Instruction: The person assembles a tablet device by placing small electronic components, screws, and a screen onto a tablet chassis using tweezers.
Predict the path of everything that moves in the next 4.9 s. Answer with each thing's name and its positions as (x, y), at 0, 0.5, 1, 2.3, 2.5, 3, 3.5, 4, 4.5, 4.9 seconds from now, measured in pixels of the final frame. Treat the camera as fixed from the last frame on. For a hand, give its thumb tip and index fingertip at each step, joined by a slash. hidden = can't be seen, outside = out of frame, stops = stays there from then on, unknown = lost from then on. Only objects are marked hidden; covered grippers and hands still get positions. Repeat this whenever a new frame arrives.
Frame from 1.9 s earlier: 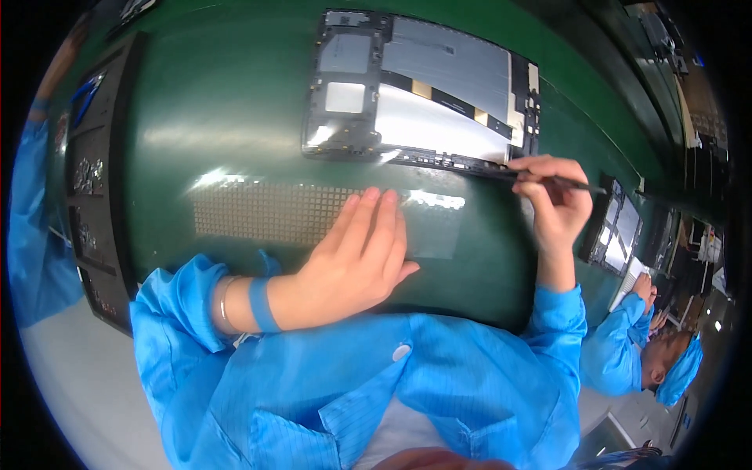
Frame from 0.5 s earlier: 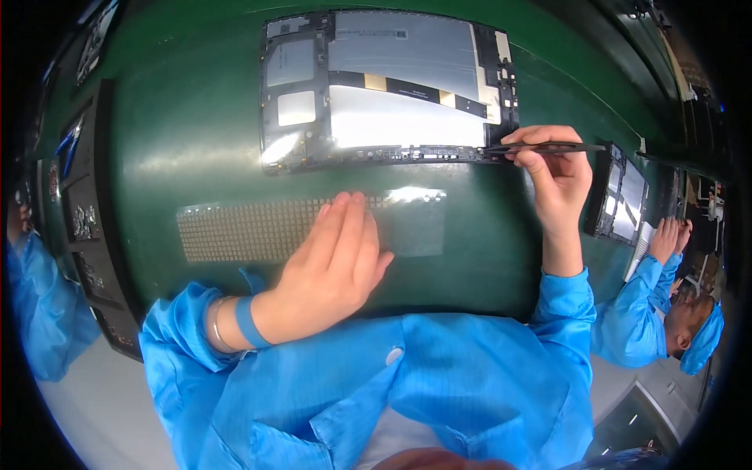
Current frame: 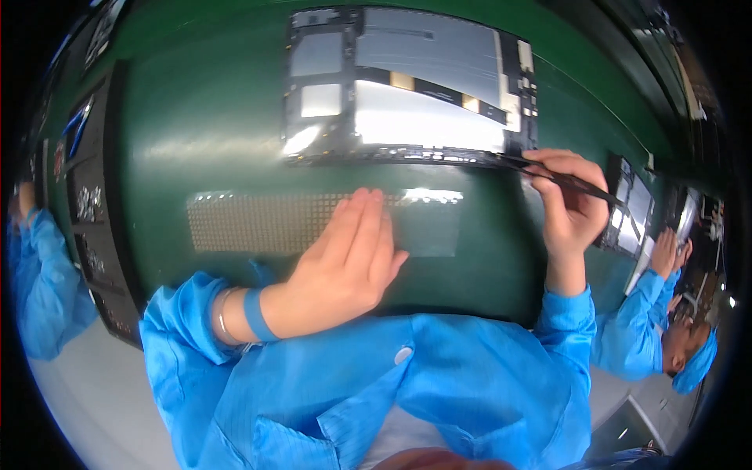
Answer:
black tweezers: (558, 179) (453, 195) (471, 133) outside (628, 81) (650, 226) (641, 195) (592, 111) (577, 105) (574, 105)
tablet chassis with screen: (414, 86) (414, 86) (414, 86) (414, 86) (414, 86) (379, 23) outside hidden hidden hidden
tablet chassis with screen: (629, 208) (629, 208) (629, 208) (629, 208) (629, 208) (615, 188) (587, 148) (470, 73) (437, 73) (431, 72)
left hand: (384, 251)/(380, 214) (391, 251)/(383, 215) (396, 251)/(386, 218) (405, 250)/(397, 215) (423, 234)/(434, 200) (463, 152)/(463, 130) (223, 0)/outside unknown
right hand: (528, 179)/(547, 160) (422, 208)/(427, 190) (439, 153)/(446, 128) outside (611, 77)/(609, 62) (660, 232)/(659, 224) (651, 198)/(647, 189) (600, 106)/(590, 98) (589, 106)/(578, 92) (582, 105)/(572, 92)

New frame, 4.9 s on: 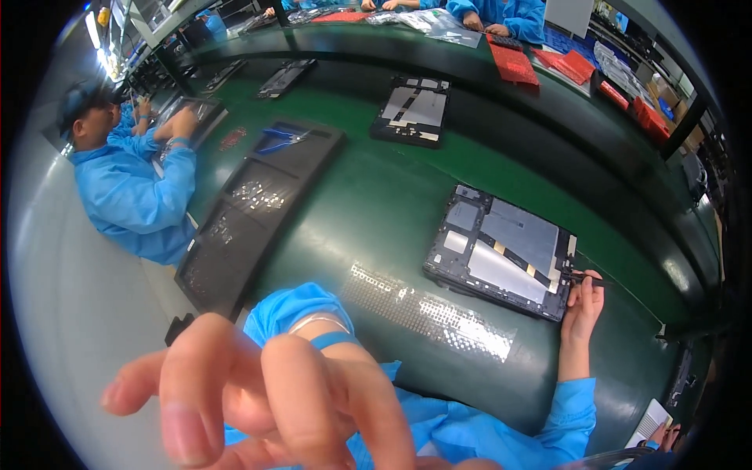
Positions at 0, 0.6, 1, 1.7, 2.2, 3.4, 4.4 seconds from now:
black tweezers: (586, 280) (586, 272) (589, 270) (569, 343) (525, 335) (527, 294) (512, 334)
left hand: outside/(128, 439) outside (437, 218)/(433, 200) (414, 307)/(393, 303) (452, 364)/(467, 335) stops
right hand: (591, 279)/(587, 271) (590, 269)/(587, 263) (587, 266)/(584, 261) (545, 341)/(557, 330) (509, 339)/(517, 327) (511, 299)/(520, 284) (495, 338)/(503, 326)

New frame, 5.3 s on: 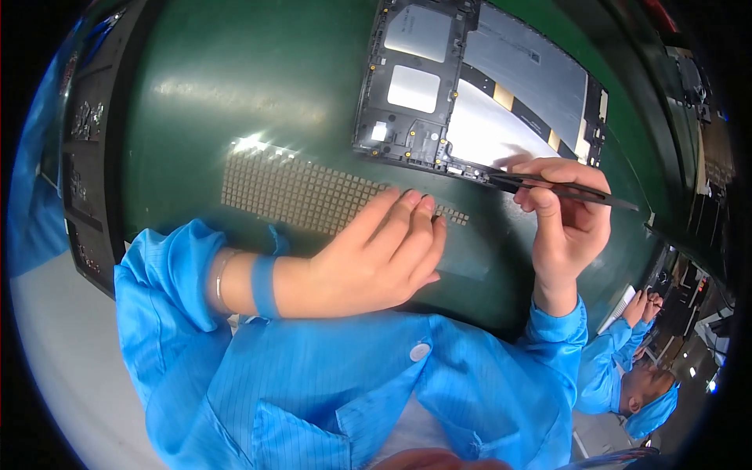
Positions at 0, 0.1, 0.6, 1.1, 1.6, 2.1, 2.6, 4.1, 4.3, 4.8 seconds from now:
black tweezers: (557, 188) (556, 187) (504, 221) (526, 251) (596, 209) (526, 232) (492, 240) (492, 221) (484, 231) (579, 21)
right hand: (533, 188)/(549, 168) (533, 190)/(548, 168) (477, 227)/(490, 207) (485, 248)/(511, 232) (580, 206)/(592, 194) (494, 237)/(510, 218) (454, 233)/(469, 215) (464, 226)/(475, 206) (457, 224)/(468, 210) (558, 23)/(556, 9)

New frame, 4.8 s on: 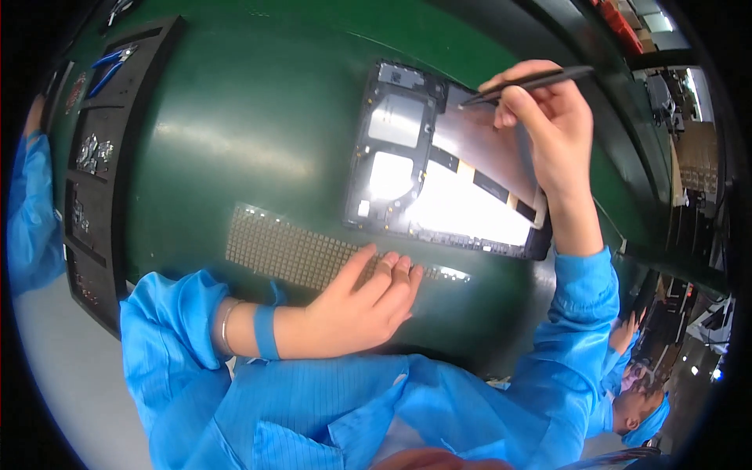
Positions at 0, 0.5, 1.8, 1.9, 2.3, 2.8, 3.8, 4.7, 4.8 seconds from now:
black tweezers: (526, 83) (503, 62) (477, 5) (452, 2) (588, 112) (498, 264) (505, 233) (495, 257) (476, 265)
tablet chassis with screen: (454, 164) (454, 164) outside outside outside outside hidden hidden hidden
left hand: (401, 311)/(415, 272) (402, 300)/(410, 269) (415, 290)/(434, 266) (415, 294)/(430, 270) (399, 301)/(414, 276) (412, 305)/(433, 277) (409, 303)/(417, 268) (413, 308)/(415, 271) (412, 308)/(415, 271)
right hand: (507, 90)/(506, 76) (485, 68)/(482, 56) outside outside (579, 103)/(570, 90) (477, 271)/(486, 252) (486, 238)/(501, 219) (473, 266)/(488, 246) (460, 272)/(472, 255)

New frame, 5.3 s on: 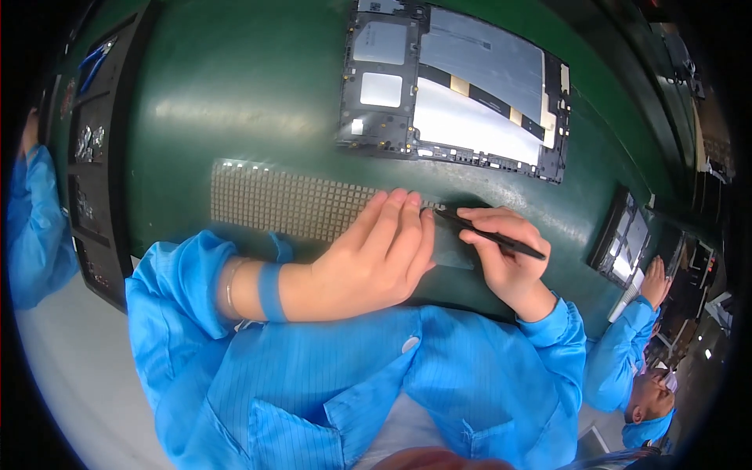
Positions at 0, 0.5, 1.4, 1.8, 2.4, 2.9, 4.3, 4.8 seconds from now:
black tweezers: (489, 233) (526, 153) (497, 209) (490, 216) (573, 172) (571, 202) (583, 185) (488, 204)
right hand: (466, 233)/(480, 223) (507, 157)/(518, 138) (478, 217)/(493, 200) (463, 221)/(475, 203) (555, 171)/(566, 158) (536, 201)/(554, 184) (564, 182)/(578, 170) (464, 211)/(475, 191)

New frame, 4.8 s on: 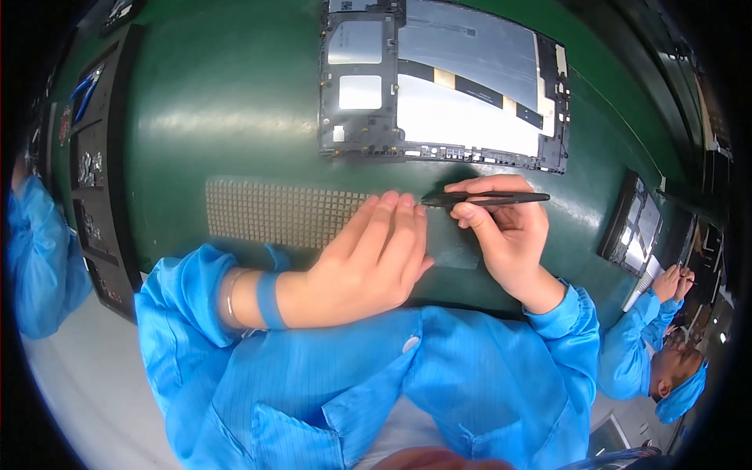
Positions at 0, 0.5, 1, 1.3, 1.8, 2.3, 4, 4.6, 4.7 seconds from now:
black tweezers: (485, 199) (525, 130) outside outside (687, 183) (657, 235) (500, 218) (491, 128) (493, 127)
tablet chassis with screen: (447, 81) (447, 81) (447, 81) (447, 81) (447, 81) (435, 30) hidden hidden hidden
tablet chassis with screen: (633, 224) (633, 224) (633, 224) (633, 224) (633, 224) (622, 208) (434, 67) stops
left hand: (420, 255)/(415, 213) (426, 258)/(427, 218) (428, 257)/(426, 218) (424, 256)/(423, 218) (447, 244)/(469, 215) (515, 178)/(521, 154) (433, 265)/(438, 216) (420, 264)/(424, 222) (421, 262)/(421, 220)
right hand: (460, 207)/(471, 186) (508, 137)/(522, 116) outside outside (680, 180)/(684, 171) (662, 236)/(662, 228) (477, 220)/(490, 203) (466, 135)/(480, 108) (466, 133)/(480, 106)

